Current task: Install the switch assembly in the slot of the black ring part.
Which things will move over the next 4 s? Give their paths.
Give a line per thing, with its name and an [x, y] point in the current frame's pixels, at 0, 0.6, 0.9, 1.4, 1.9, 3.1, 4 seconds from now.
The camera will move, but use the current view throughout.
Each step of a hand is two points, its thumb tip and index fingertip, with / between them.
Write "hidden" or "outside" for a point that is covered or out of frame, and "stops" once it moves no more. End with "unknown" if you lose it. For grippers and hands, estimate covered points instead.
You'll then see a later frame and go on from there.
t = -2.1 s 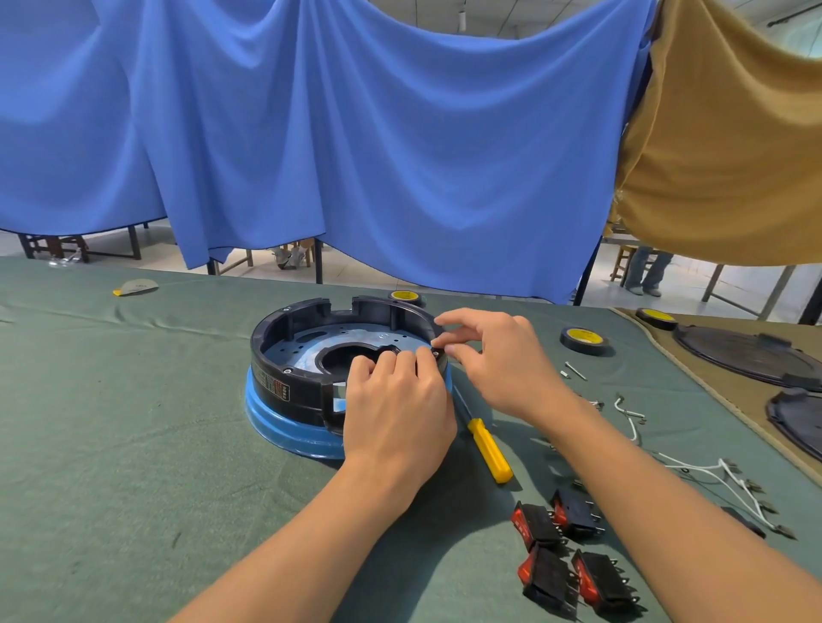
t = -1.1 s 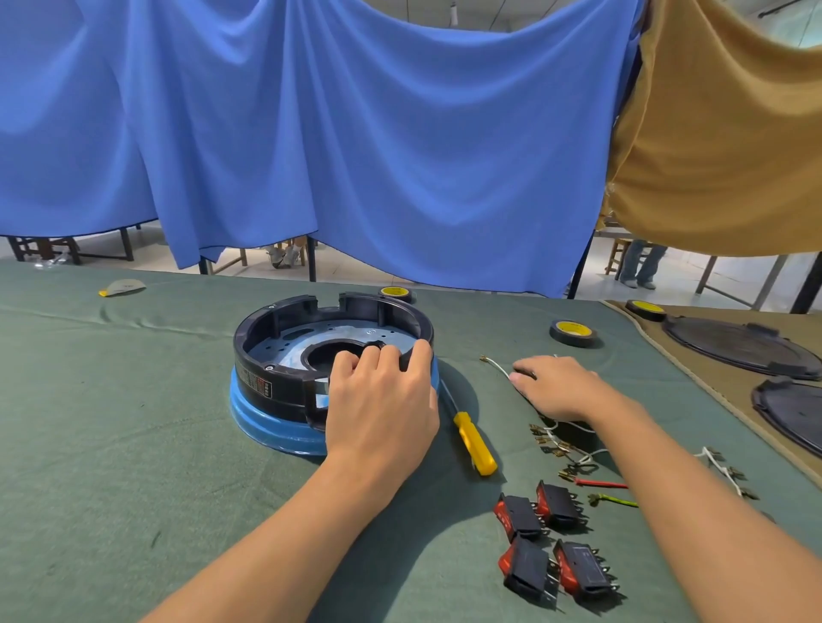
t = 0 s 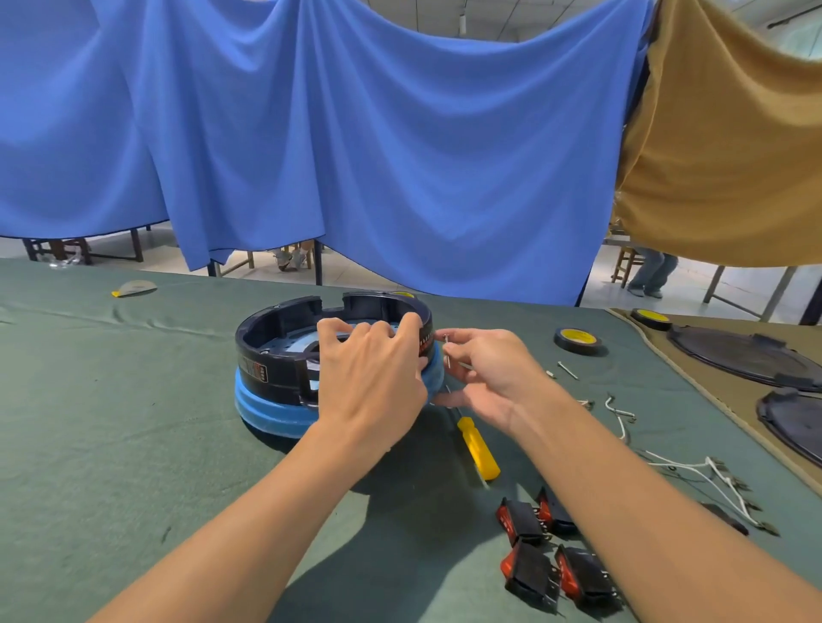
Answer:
black ring and blue plate assembly: [337, 366] [336, 364] [332, 353] [346, 287] [347, 299] [380, 329] [383, 353]
small silver screw: [447, 348] [450, 340] [451, 329] [465, 356] [483, 344] [338, 248] [303, 295]
left hand: [420, 346]/[408, 327] [433, 404]/[411, 313] [410, 383]/[390, 303] [420, 308]/[365, 228] [322, 219]/[311, 236] [319, 242]/[330, 282] [300, 281]/[328, 319]
right hand: [447, 355]/[427, 339] [452, 345]/[433, 324] [449, 333]/[434, 314] [475, 366]/[454, 362] [490, 346]/[467, 349] [341, 230]/[342, 235] [311, 287]/[295, 287]

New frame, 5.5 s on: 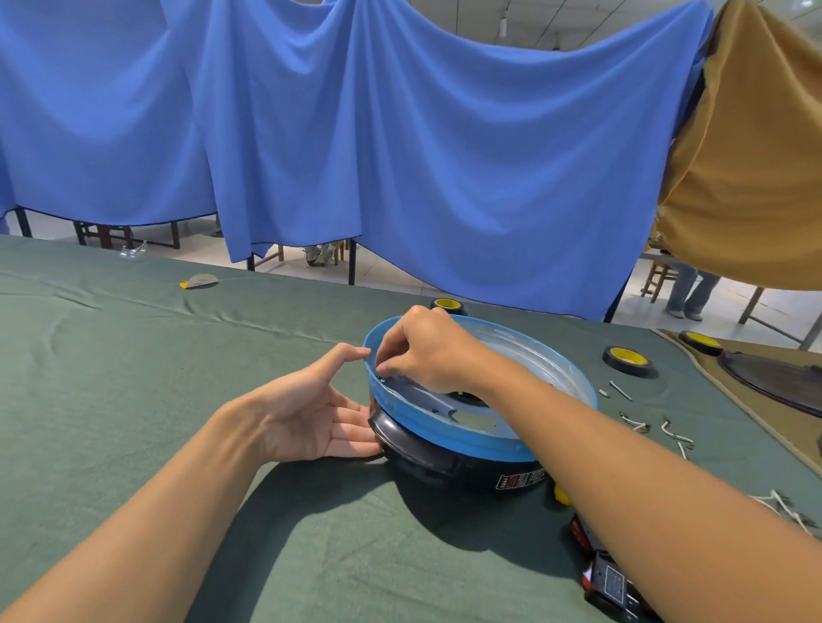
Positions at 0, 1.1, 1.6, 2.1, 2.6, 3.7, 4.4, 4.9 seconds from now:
black ring and blue plate assembly: [475, 401] [481, 417] stops
yellow-handled screwdriver: [561, 493] [561, 493] [561, 493] [561, 493] [561, 493] [561, 493] [644, 539] [699, 474]
left hand: [379, 358]/[386, 423] [344, 344]/[347, 403] [353, 348]/[356, 411] [355, 349]/[355, 416] [353, 351]/[357, 412] [384, 374]/[385, 345] [376, 378]/[386, 358] [379, 380]/[389, 364]
right hand: [375, 365]/[373, 367] [377, 396]/[368, 395] [371, 392]/[379, 400] [382, 393]/[369, 399] [363, 395]/[379, 402] [602, 388]/[605, 397] [572, 445]/[599, 425] [625, 389]/[647, 384]

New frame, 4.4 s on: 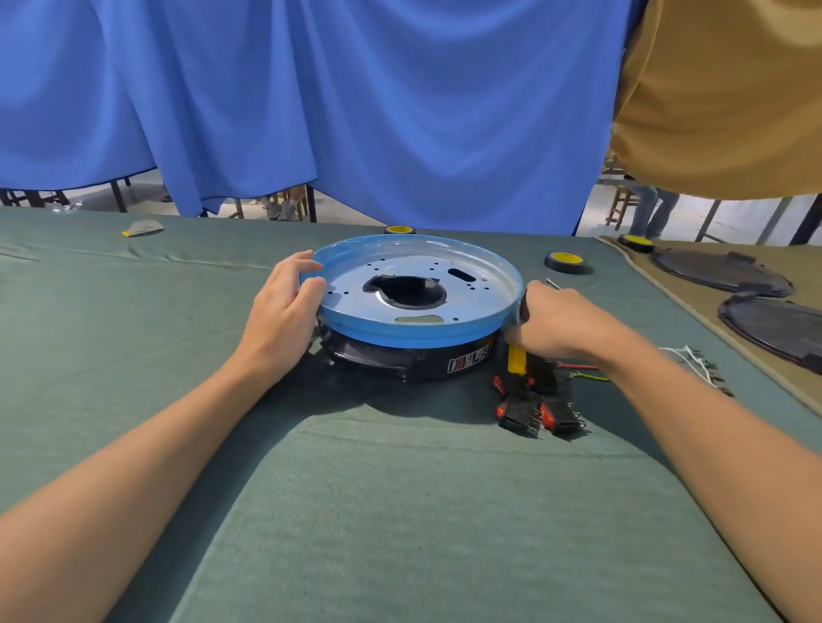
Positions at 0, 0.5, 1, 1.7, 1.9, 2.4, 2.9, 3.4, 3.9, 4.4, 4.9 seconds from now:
yellow-handled screwdriver: [518, 348] [551, 286] [376, 181] [311, 206] [310, 211] [314, 213] [318, 209] [310, 212] [304, 212] stops
left hand: [314, 279]/[326, 267] [316, 280]/[329, 270] [304, 271]/[317, 256] [306, 267]/[330, 273] [306, 266]/[332, 272] [307, 261]/[332, 266] [307, 261]/[332, 272] [306, 265]/[335, 277] [329, 262]/[329, 257] [322, 268]/[335, 264] [325, 269]/[337, 269]
right hand: [500, 326]/[526, 308] [543, 270]/[563, 264] [390, 188]/[422, 179] [312, 195]/[321, 167] [313, 199]/[322, 171] [321, 197]/[328, 169] [329, 191]/[336, 166] [299, 200]/[309, 169] [285, 193]/[278, 150] [287, 197]/[282, 156] [290, 208]/[284, 148]

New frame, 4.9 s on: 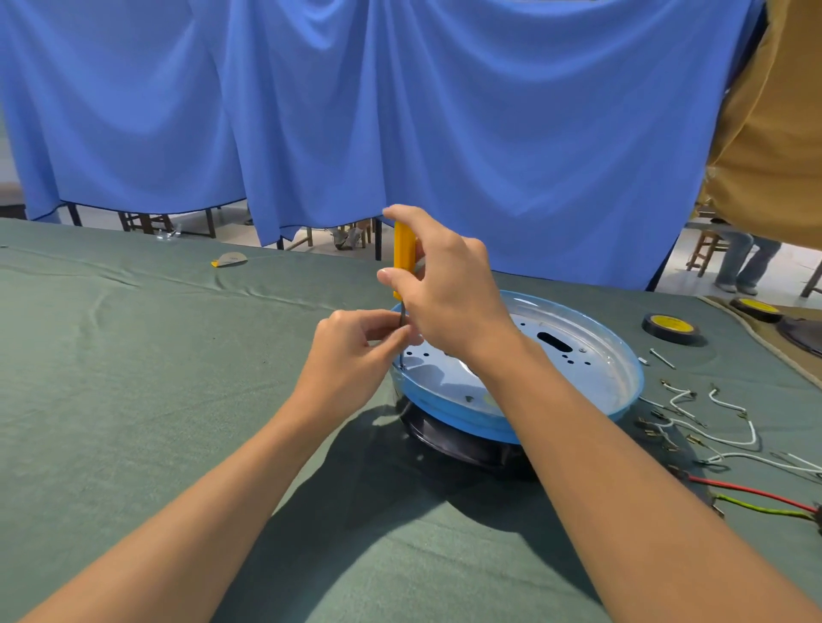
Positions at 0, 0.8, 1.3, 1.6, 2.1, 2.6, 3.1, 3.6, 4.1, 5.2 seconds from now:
left hand: [408, 328]/[420, 329] [411, 331]/[414, 335] [405, 315]/[416, 311] [428, 318]/[422, 320] [425, 334]/[420, 334] [425, 332]/[414, 338] [428, 334]/[414, 340] [427, 331]/[413, 343] [427, 329]/[410, 348] [422, 337]/[429, 338]
right hand: [381, 265]/[382, 203] [378, 256]/[380, 219] [398, 255]/[380, 203] [391, 249]/[415, 226] [381, 248]/[397, 222] [378, 255]/[406, 228] [374, 242]/[402, 235] [383, 245]/[393, 222] [386, 240]/[392, 217] [388, 248]/[380, 223]

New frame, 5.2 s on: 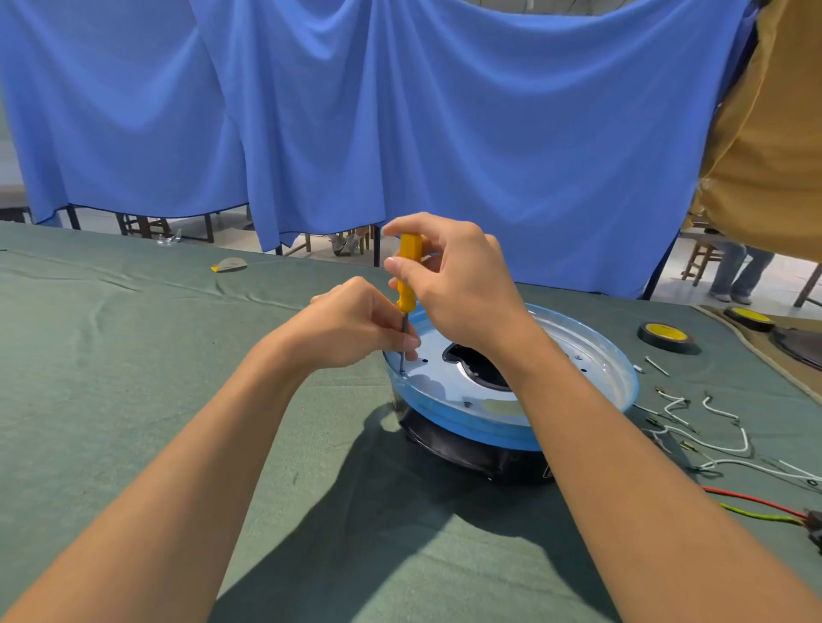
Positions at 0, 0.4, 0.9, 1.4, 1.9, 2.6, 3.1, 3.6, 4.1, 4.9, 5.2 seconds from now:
left hand: [421, 343]/[428, 344] [414, 336]/[418, 346] [414, 341]/[422, 349] [410, 344]/[415, 355] [421, 341]/[410, 344] [421, 341]/[411, 342] [421, 344]/[405, 352] [414, 345]/[390, 348] [410, 350]/[403, 347] [415, 333]/[407, 339] [418, 340]/[416, 339]
right hand: [388, 255]/[381, 231] [389, 260]/[384, 216] [387, 257]/[386, 229] [387, 260]/[382, 221] [394, 253]/[414, 240] [382, 258]/[389, 232] [380, 261]/[392, 231] [389, 265]/[406, 241] [392, 260]/[390, 220] [373, 251]/[389, 245] [377, 254]/[394, 243]

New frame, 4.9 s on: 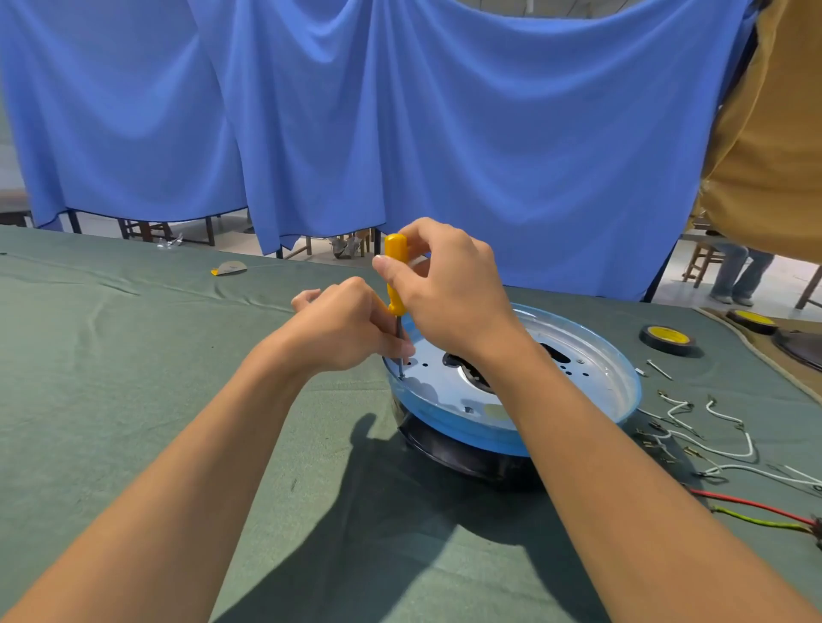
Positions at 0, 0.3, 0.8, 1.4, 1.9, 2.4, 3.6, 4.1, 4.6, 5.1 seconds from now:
yellow-handled screwdriver: [397, 297] [410, 298] [411, 297] [404, 296] [402, 299] [407, 299] [398, 297] [413, 300] [411, 297] [406, 299]
left hand: [415, 337]/[407, 343] [418, 345]/[416, 344] [427, 350]/[416, 354] [416, 344]/[417, 351] [409, 351]/[417, 352] [416, 344]/[419, 351] [405, 344]/[415, 350] [420, 358]/[409, 355] [420, 349]/[414, 345] [416, 345]/[414, 349]
right hand: [373, 255]/[389, 249] [376, 258]/[394, 247] [379, 261]/[407, 250] [383, 261]/[386, 235] [384, 263]/[375, 232] [378, 266]/[394, 249] [391, 272]/[385, 237] [376, 273]/[404, 250] [375, 266]/[415, 258] [368, 276]/[403, 257]

